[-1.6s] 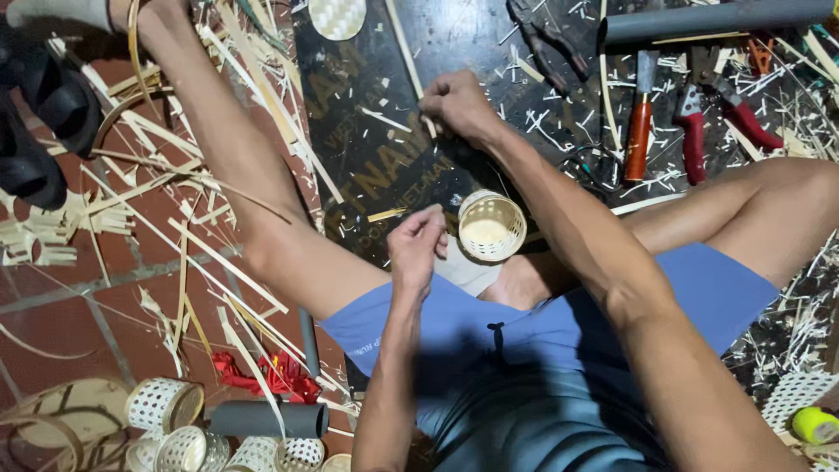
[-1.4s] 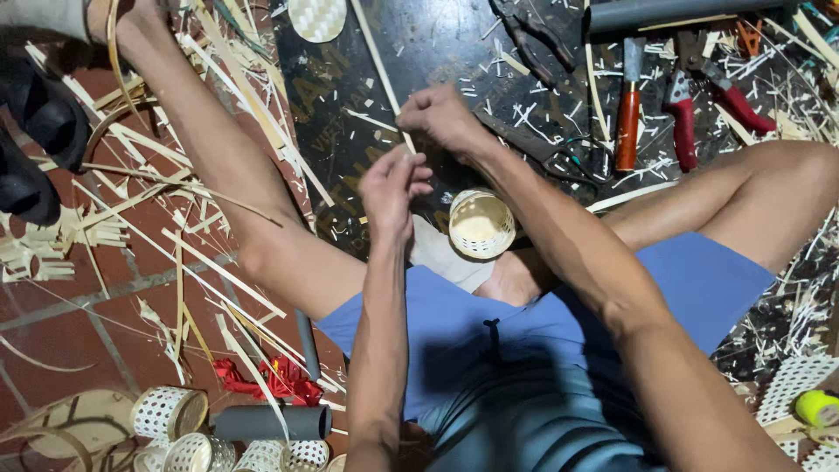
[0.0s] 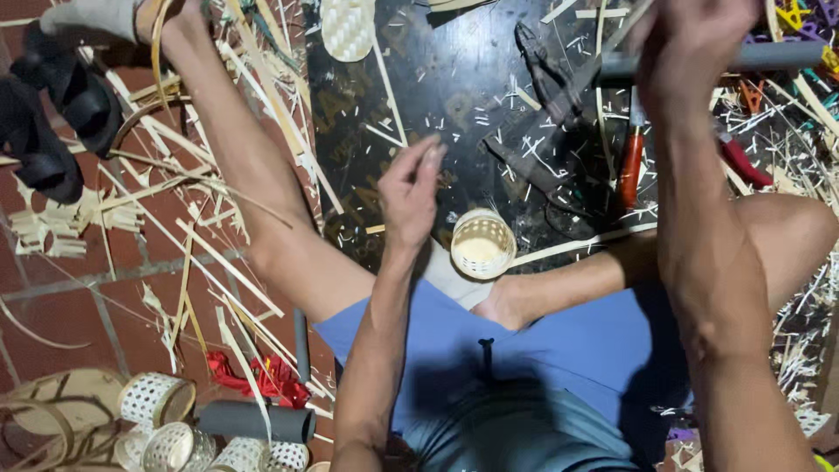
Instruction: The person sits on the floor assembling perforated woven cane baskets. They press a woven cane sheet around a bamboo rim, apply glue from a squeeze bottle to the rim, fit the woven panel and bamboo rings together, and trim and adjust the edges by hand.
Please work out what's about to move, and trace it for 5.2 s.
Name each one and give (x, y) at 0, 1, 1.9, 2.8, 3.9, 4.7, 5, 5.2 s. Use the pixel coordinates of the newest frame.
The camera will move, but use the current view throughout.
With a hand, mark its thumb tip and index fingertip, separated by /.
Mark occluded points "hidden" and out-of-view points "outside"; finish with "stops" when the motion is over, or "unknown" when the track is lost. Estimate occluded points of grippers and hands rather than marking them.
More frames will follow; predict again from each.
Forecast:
thin bamboo strip: hidden (538, 276) (487, 217) (481, 219) hidden hidden hidden hidden
left hand: (433, 153)/(433, 137) (462, 294)/(462, 279) (471, 221)/(474, 213) (473, 223)/(473, 218) (461, 236)/(460, 237) (453, 245)/(451, 244) (451, 257)/(450, 252) (454, 267)/(454, 259)

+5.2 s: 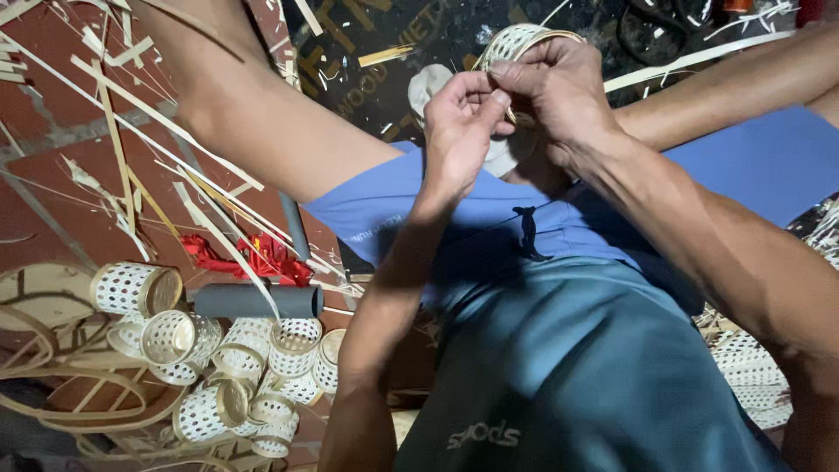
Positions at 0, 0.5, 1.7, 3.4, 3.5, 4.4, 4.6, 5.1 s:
small perforated woven cane basket: (528, 66) (516, 64) (555, 73) (561, 83) (558, 81) (541, 80) (550, 86) (556, 78)
left hand: (502, 94)/(502, 83) (496, 95)/(494, 84) (516, 67)/(515, 66) (532, 73)/(525, 73) (526, 79)/(520, 78) (514, 87)/(507, 83) (517, 85)/(509, 84) (523, 76)/(517, 72)
right hand: (500, 68)/(509, 71) (490, 69)/(499, 68) (578, 19)/(555, 11) unknown

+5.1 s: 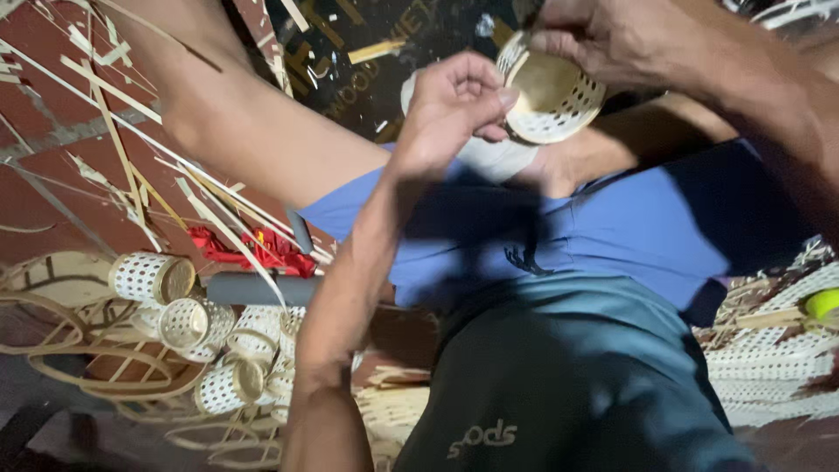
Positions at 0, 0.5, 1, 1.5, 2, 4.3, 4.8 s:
small perforated woven cane basket: (551, 89) (556, 96) (543, 84) (540, 84) (556, 98) (558, 99) (575, 98)
left hand: (513, 89)/(507, 83) (522, 68)/(519, 64) (505, 101)/(509, 86) (502, 90)/(505, 82) (508, 87)/(509, 77) (525, 75)/(521, 76) (528, 96)/(532, 77)
right hand: (541, 46)/(539, 37) (532, 39)/(540, 36) (519, 79)/(530, 78) (504, 71)/(509, 76) (556, 61)/(541, 39) (567, 45)/(576, 45) unknown

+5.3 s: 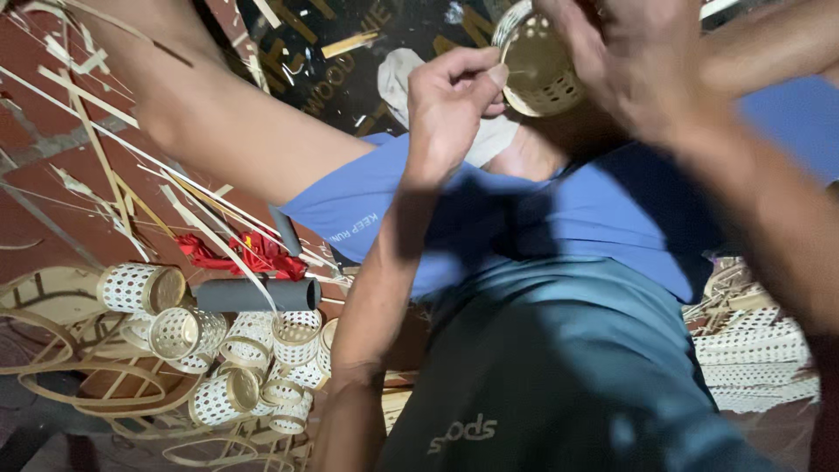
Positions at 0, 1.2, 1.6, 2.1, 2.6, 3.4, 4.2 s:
small perforated woven cane basket: (544, 60) (543, 57) (542, 60) (541, 57) (547, 64) (563, 65) (568, 70)
left hand: (500, 68)/(501, 55) (506, 61)/(507, 59) (502, 65)/(503, 59) (504, 68)/(504, 59) (505, 65)/(506, 52) (515, 67)/(515, 49) (535, 43)/(539, 29)
right hand: (573, 17)/(574, 12) (524, 21)/(523, 39) (521, 16)/(526, 39) (510, 40)/(515, 43) (562, 56)/outside (560, 29)/(556, 37) (592, 16)/(573, 22)

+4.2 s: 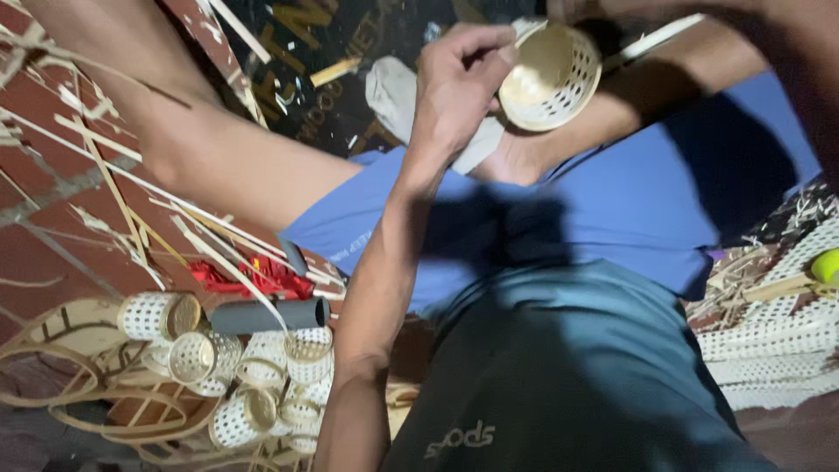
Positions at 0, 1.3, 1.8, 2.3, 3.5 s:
left hand: (511, 52)/(515, 39) (530, 37)/(534, 34) (503, 59)/(505, 50) stops
right hand: (566, 21)/(549, 28) (554, 30)/(563, 18) (523, 38)/(524, 31) (555, 35)/(552, 34) (571, 37)/(568, 33)

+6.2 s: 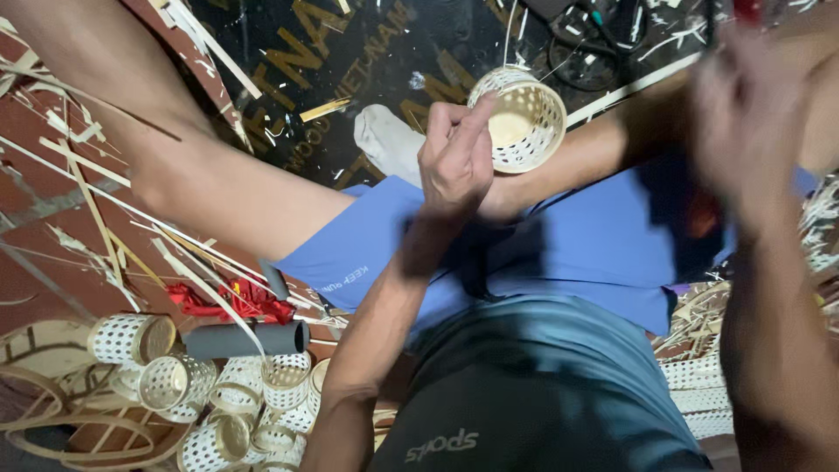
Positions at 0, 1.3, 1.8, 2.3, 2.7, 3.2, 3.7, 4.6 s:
small perforated woven cane basket: (518, 119) (521, 125) (518, 119) (524, 122) (530, 128) (528, 130) (536, 112) (533, 127)
knife with orange-red handle: (704, 203) hidden (714, 37) (714, 37) (714, 37) (714, 37) (714, 37) hidden
left hand: (478, 126)/(493, 98) (479, 129)/(495, 101) (479, 120)/(497, 93) (488, 122)/(501, 92) (497, 106)/(499, 95) (501, 110)/(502, 108) (495, 116)/(495, 98) (455, 136)/(462, 105)

